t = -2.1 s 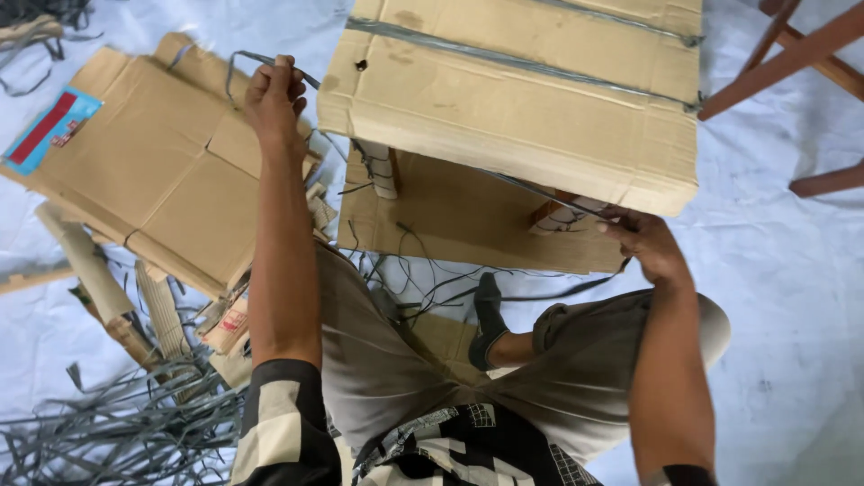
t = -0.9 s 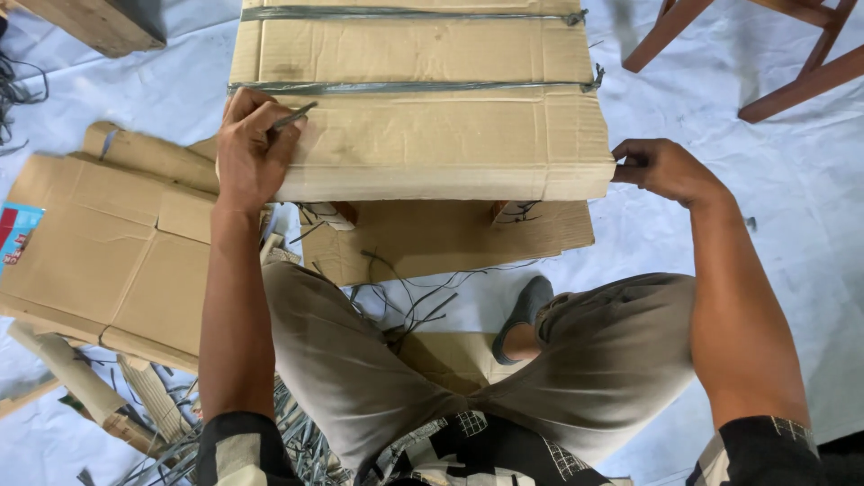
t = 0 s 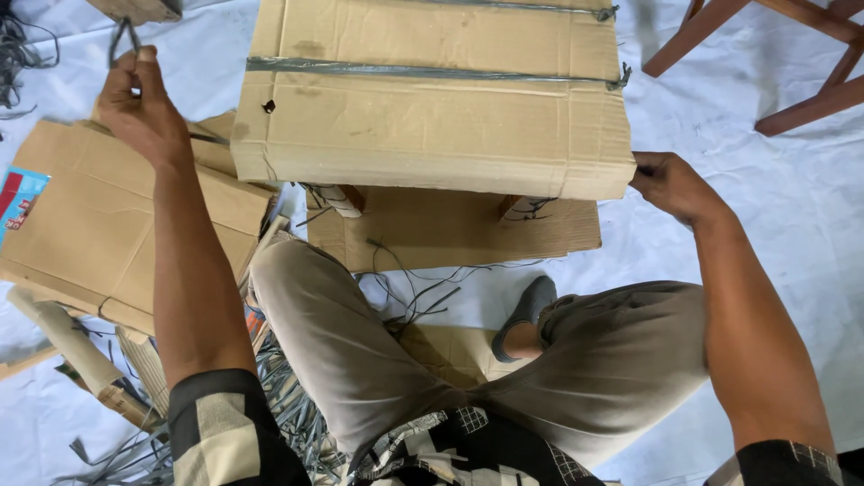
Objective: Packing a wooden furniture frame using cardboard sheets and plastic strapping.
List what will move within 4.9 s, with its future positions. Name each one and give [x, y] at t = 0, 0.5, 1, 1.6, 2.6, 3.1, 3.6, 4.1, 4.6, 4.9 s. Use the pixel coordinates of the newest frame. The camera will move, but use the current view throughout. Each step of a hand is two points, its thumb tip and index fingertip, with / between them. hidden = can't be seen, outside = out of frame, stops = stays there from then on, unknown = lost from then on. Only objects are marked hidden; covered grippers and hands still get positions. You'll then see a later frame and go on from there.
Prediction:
grey plastic strap (long): [124, 34] [227, 117] [318, 120] [401, 128] [415, 131] [413, 136] [409, 132] [429, 142] [428, 141] [437, 137]
left hand: [144, 50]/[154, 52] outside/[179, 44] [490, 102]/[493, 105] [584, 126]/[587, 122] [610, 133]/[603, 139] [614, 140]/[605, 142] [539, 125]/[537, 124] [251, 137]/[252, 125] [244, 145]/[242, 127] [245, 137]/[249, 122]
right hand: [627, 180]/[616, 166] [635, 191]/[619, 169] [638, 174]/[631, 164] [646, 151]/[637, 142] [623, 157]/[629, 153] [631, 140]/[630, 139] [626, 140]/[625, 133] [630, 146]/[628, 136] [644, 140]/[649, 134] [649, 140]/[656, 135]

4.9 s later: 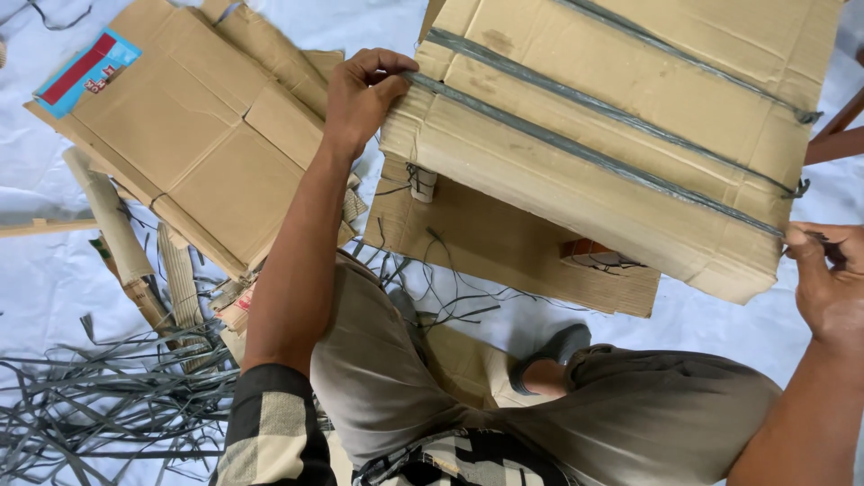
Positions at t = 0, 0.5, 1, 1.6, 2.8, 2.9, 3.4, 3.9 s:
grey plastic strap (long): [587, 154] [611, 160] [556, 154] [557, 154] [550, 145] [552, 147] [540, 156] [527, 154]
left hand: [403, 85]/[413, 72] [462, 103]/[477, 98] [678, 211]/[686, 206] [736, 229]/[743, 228] [763, 232]/[770, 232] [765, 234]/[770, 232] [759, 229]/[763, 230] [755, 228]/[760, 226]
right hand: [793, 234]/[802, 231] [808, 233]/[813, 233] [782, 251]/[786, 245] [769, 220]/[785, 216] [753, 225]/[742, 225] [762, 220]/[753, 224] [735, 230]/[741, 217] [723, 217]/[723, 210]

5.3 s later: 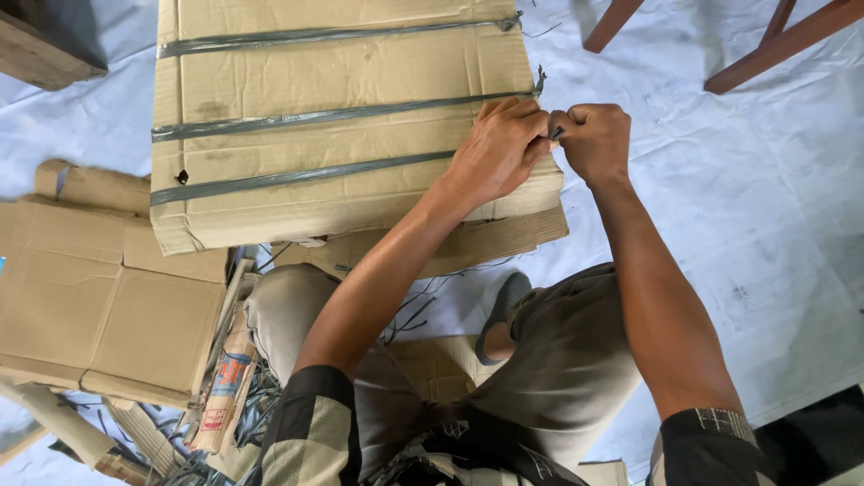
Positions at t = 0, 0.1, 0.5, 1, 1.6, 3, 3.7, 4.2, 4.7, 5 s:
right hand: [560, 112]/[571, 143] [562, 114]/[567, 140] [567, 120]/[567, 144] [569, 136]/[556, 157] [565, 137]/[567, 141] [566, 148]/[576, 151] [565, 155]/[564, 152] [561, 141]/[565, 141] [562, 136]/[567, 139] [557, 143]/[561, 146]

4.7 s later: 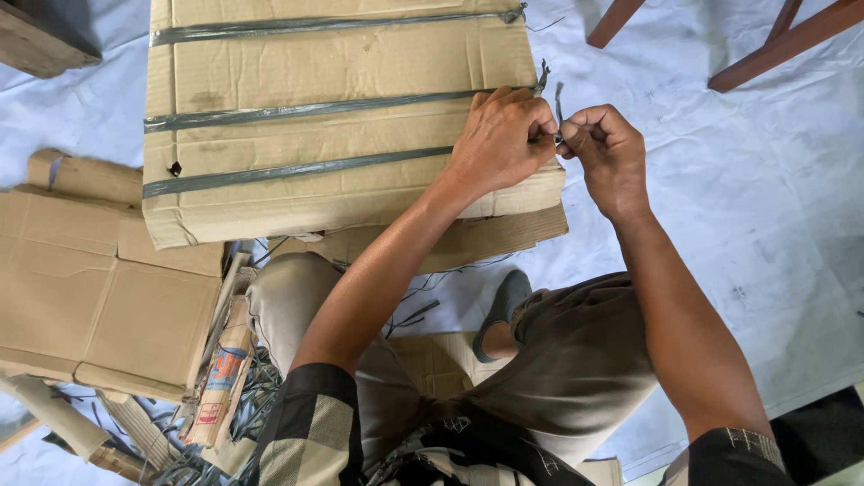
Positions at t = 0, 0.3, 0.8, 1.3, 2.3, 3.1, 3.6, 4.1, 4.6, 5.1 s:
grey plastic strap (long): [348, 162] [349, 162] [349, 162] [345, 162] [349, 162] [343, 162] [344, 161] [329, 156] [319, 147] [319, 147]
left hand: [545, 140]/[545, 141] [541, 138]/[542, 141] [542, 138]/[543, 140] [542, 138]/[547, 142] [538, 136]/[536, 140] [542, 134]/[538, 143] [550, 137]/[539, 141] [529, 138]/[529, 135] [402, 174]/[403, 158] [253, 257]/[247, 238]
right hand: [565, 130]/[570, 133] [559, 137]/[563, 140] [557, 143]/[563, 145] [567, 134]/[560, 146] [562, 155]/[564, 161] [557, 160]/[561, 159] [564, 148]/[562, 124] [537, 121]/[532, 107] [407, 154]/[403, 147] [275, 247]/[271, 244]

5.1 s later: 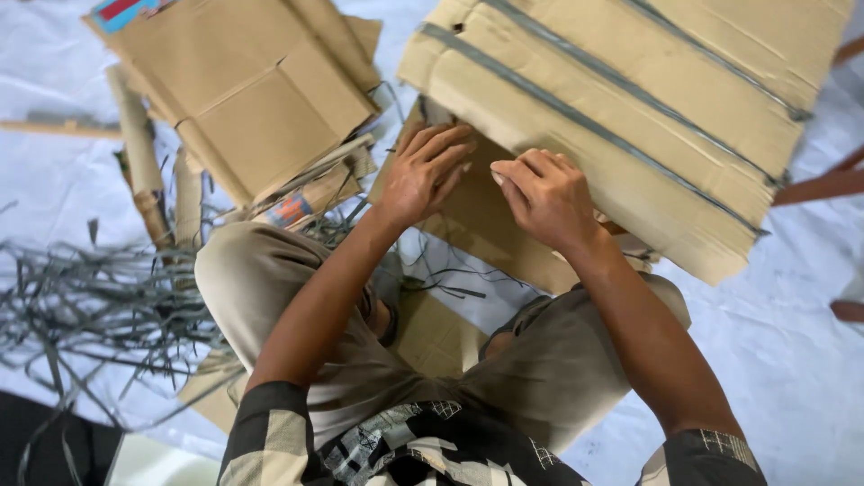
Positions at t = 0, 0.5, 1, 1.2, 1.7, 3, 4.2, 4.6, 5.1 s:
grey plastic strap (short): hidden hidden hidden hidden hidden [293, 271] [254, 259] [243, 253] [246, 255]
left hand: [466, 167]/[473, 148] [366, 237]/[365, 229] [354, 264]/[348, 259] [361, 251]/[356, 243] [321, 258]/[309, 254] [312, 277]/[308, 280] [252, 258]/[258, 258] [255, 247]/[262, 248] [208, 282]/[216, 277]
right hand: [501, 174]/[499, 169] [368, 214]/[370, 210] [328, 215]/[329, 211] [319, 211]/[320, 210] [312, 204]/[311, 202] [292, 269]/[285, 263] [256, 248]/[246, 251] [257, 252]/[252, 245] [260, 225]/[268, 227]

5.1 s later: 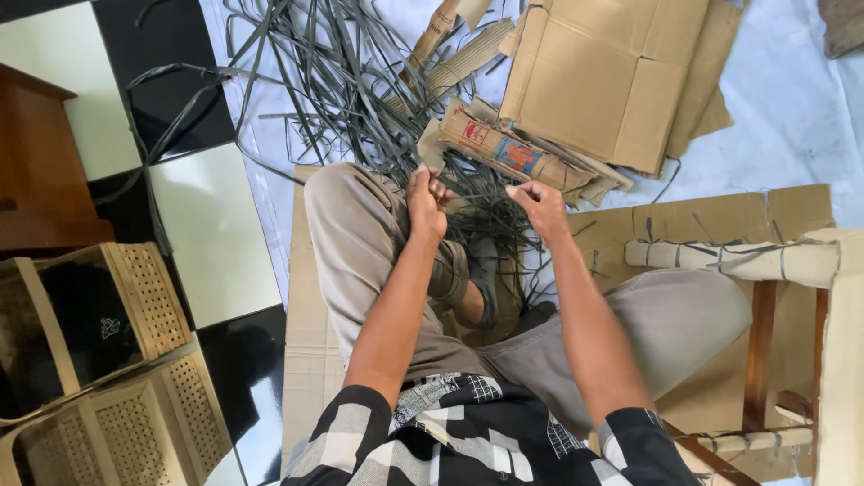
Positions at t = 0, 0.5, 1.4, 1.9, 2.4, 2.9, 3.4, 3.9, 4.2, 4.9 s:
grey plastic strap (short): [473, 189] [526, 233] [474, 205] [521, 226] [492, 186] [554, 230] [630, 343] [662, 407] [673, 384] [662, 352]
left hand: [423, 167]/[433, 173] [526, 244]/[525, 248] [453, 185]/[468, 188] [520, 261]/[517, 263] [481, 193]/[492, 194] [547, 235]/[549, 239] [625, 345]/[621, 352] [657, 397]/[658, 385] [751, 333]/[748, 322] [830, 280]/[824, 275]
right hand: [512, 188]/[511, 194] [533, 189]/[533, 189] [533, 261]/[541, 259] [521, 192]/[508, 196] [507, 241]/[506, 252] [569, 215]/[558, 219] [686, 301]/[672, 295] [731, 391]/[725, 383] [772, 381]/[769, 373] [812, 343]/[805, 334]

